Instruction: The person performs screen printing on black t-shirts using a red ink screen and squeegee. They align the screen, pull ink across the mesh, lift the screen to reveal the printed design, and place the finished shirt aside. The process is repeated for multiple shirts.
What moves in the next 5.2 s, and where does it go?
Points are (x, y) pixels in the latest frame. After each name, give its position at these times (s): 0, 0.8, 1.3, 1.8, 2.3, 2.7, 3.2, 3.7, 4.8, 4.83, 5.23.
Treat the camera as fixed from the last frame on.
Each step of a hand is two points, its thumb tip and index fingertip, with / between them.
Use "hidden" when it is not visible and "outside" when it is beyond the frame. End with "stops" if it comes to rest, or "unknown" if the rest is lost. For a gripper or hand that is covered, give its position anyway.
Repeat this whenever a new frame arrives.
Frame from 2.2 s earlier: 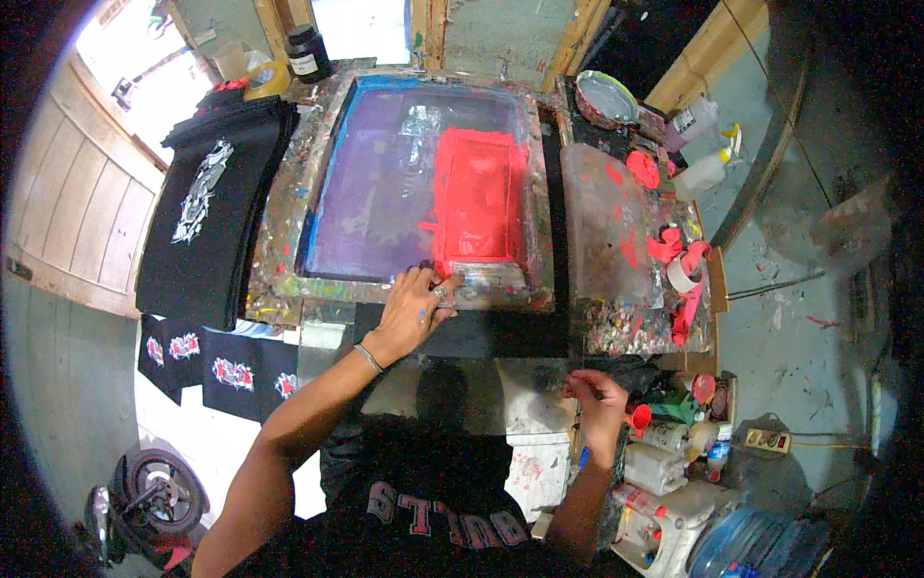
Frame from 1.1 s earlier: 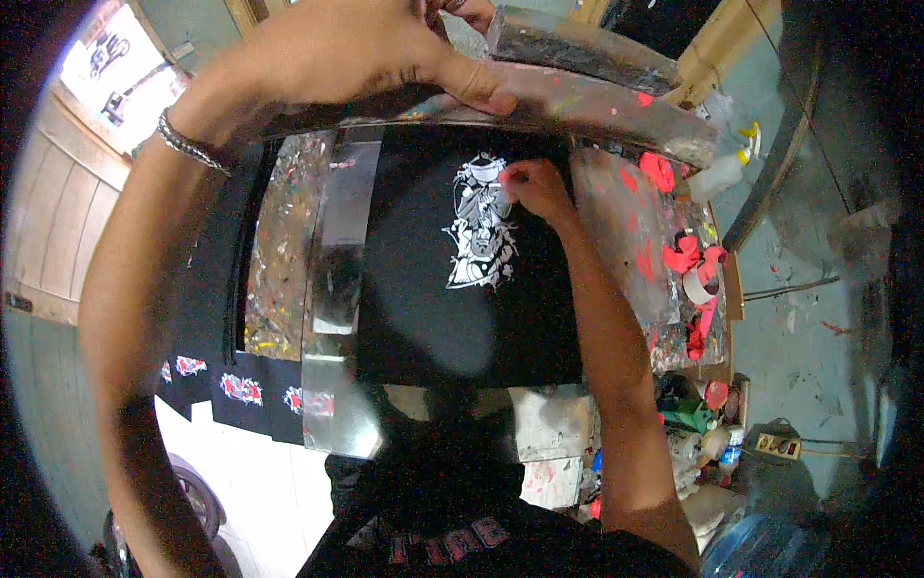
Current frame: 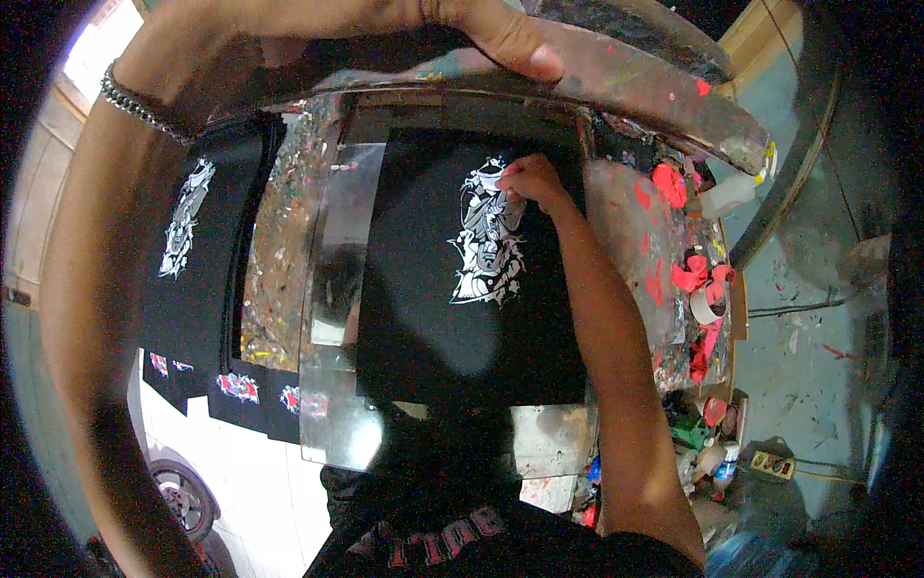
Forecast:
screen printing frame with red ink: (469, 69) (472, 65) (488, 68) (486, 69) (490, 72) (476, 66) (484, 69) (489, 88) (443, 216) (443, 215) (436, 209)
paint-stained squeegee: (635, 29) (650, 28) (665, 38) (659, 38) (664, 46) (660, 37) (666, 42) (642, 50) (505, 325) stops
thin needle tool: hidden hidden hidden hidden hidden hidden hidden hidden (614, 410) (613, 408) (594, 366)
left hand: (579, 92)/(502, 67) (629, 125)/(507, 27) (608, 113)/(517, 22) (598, 130)/(531, 49) (610, 151)/(508, 49) (588, 186)/(521, 14) (614, 115)/(535, 47) (586, 101)/(526, 77) (458, 364)/(472, 336) stops
right hand: (497, 185)/(503, 184) (502, 191)/(512, 188) (517, 183)/(523, 181) (499, 193)/(508, 187) (503, 197)/(510, 189) (503, 192)/(508, 184) (506, 191)/(508, 186) (517, 197)/(519, 193) (625, 417)/(627, 414) (623, 416)/(625, 412) (598, 375)/(603, 370)

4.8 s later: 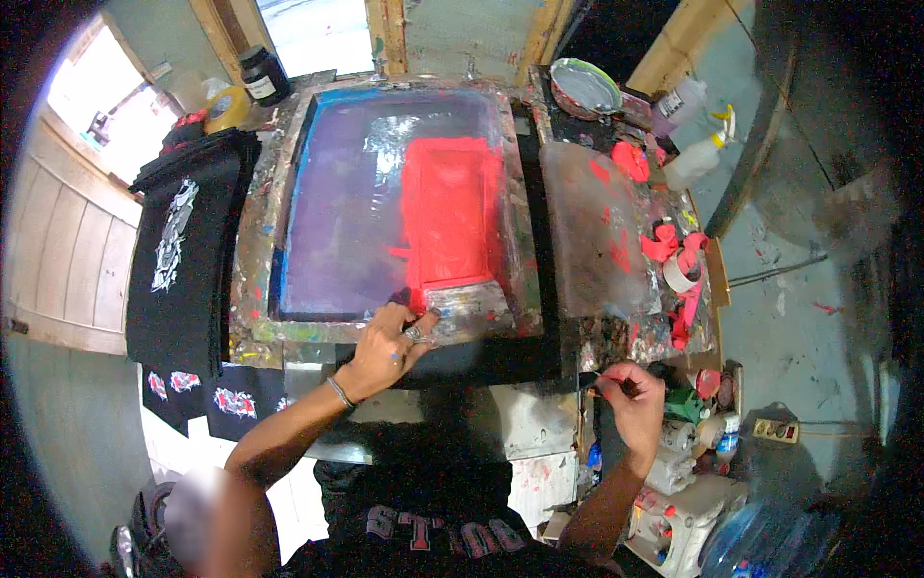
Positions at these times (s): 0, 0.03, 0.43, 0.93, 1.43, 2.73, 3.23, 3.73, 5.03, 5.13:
thin needle tool: (589, 376) (587, 374) (559, 332) (458, 340) (458, 383) (608, 340) hidden hidden hidden hidden
small white strip: hidden hidden hidden hidden hidden (409, 357) (444, 350) (463, 383) (497, 365) (497, 364)
left hand: (428, 346)/(436, 316) (427, 347)/(436, 319) (426, 348)/(432, 318) (451, 353)/(445, 316) (449, 388)/(447, 376) (401, 355)/(411, 356) (434, 351)/(441, 353) (452, 385)/(455, 379) (439, 340)/(442, 307) (439, 340)/(442, 307)
right hand: (601, 383)/(602, 378) (598, 381)/(600, 377) (564, 341)/(568, 335) (469, 345)/(475, 341) (468, 382)/(472, 374) (612, 344)/(612, 340) (581, 349)/(591, 332) (466, 392)/(469, 382) (504, 365)/(503, 366) (504, 365)/(506, 366)

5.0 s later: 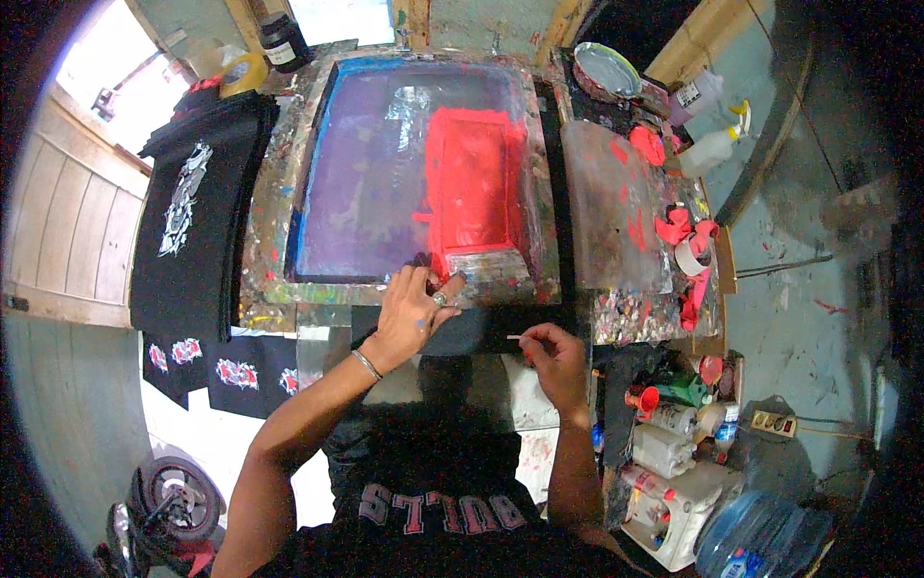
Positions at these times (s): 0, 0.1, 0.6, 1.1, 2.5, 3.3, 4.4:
screen printing frame with red ink: (414, 173) (413, 172) (406, 160) (413, 116) (441, 93) stops
paint-stained squeegee: (487, 269) (487, 269) (498, 227) (569, 65) (577, 40) (572, 38) (567, 34)
small white strip: (514, 338) (514, 337) (526, 310) (498, 150) (481, 147) (479, 147) (486, 145)
left hand: (456, 311)/(461, 277) (456, 311)/(461, 277) (460, 288)/(465, 240) (486, 102)/(460, 92) (503, 79)/(475, 72) (507, 85)/(474, 67) (514, 72)/(471, 58)
right hand: (521, 338)/(520, 339) (521, 338)/(522, 339) (537, 315)/(535, 316) (496, 139)/(501, 137) (479, 154)/(489, 155) (472, 153)/(482, 151) (483, 142)/(497, 151)

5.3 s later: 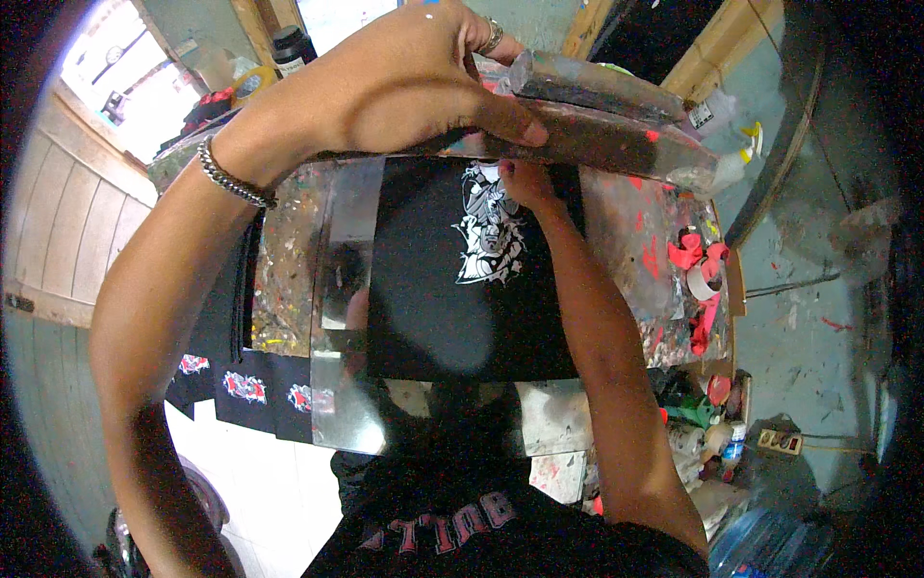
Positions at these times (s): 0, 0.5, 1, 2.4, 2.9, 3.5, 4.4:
screen printing frame with red ink: (455, 142) (450, 131) (437, 129) (439, 196) (453, 201) stops
paint-stained squeegee: (599, 87) (614, 90) (608, 96) (511, 302) stops
small white strip: hidden hidden hidden (618, 382) (583, 332) (527, 383) (538, 412)
left hand: (533, 124)/(496, 124) (556, 136)/(513, 119) (554, 146)/(517, 123) (465, 347)/(479, 314) (412, 358)/(409, 341) (513, 393)/(515, 386) (539, 414)/(534, 416)
right hand: (495, 166)/(499, 164) (497, 153)/(502, 150) (499, 161)/(502, 160) (621, 387)/(627, 382) (579, 348)/(585, 335) (545, 390)/(546, 380) (618, 476)/(623, 473)

